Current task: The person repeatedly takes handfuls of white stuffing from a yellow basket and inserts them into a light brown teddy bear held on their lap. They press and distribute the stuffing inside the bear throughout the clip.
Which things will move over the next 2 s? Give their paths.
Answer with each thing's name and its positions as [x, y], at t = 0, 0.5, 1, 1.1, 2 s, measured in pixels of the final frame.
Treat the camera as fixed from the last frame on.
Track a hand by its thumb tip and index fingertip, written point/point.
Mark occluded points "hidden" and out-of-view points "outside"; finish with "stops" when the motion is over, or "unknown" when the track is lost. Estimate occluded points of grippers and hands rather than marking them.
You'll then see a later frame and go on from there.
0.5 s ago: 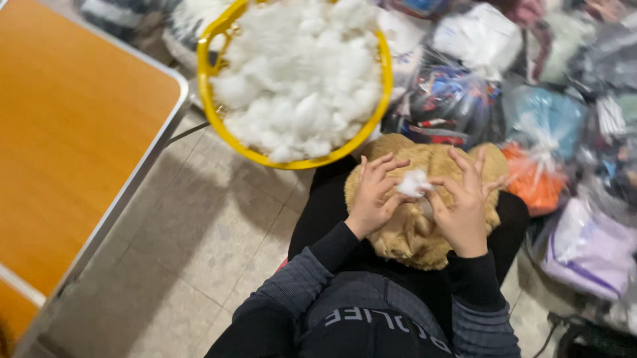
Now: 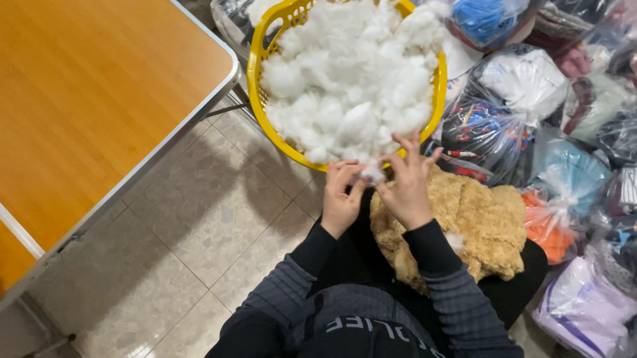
left hand: [368, 178]/[366, 168] [298, 151]/[298, 149] [315, 149]/[309, 151] [312, 147]/[307, 152] [347, 136]/[330, 105]
right hand: [375, 178]/[380, 162] [309, 163]/[306, 129] [344, 141]/[319, 111] [331, 163]/[321, 123] [350, 151]/[365, 114]

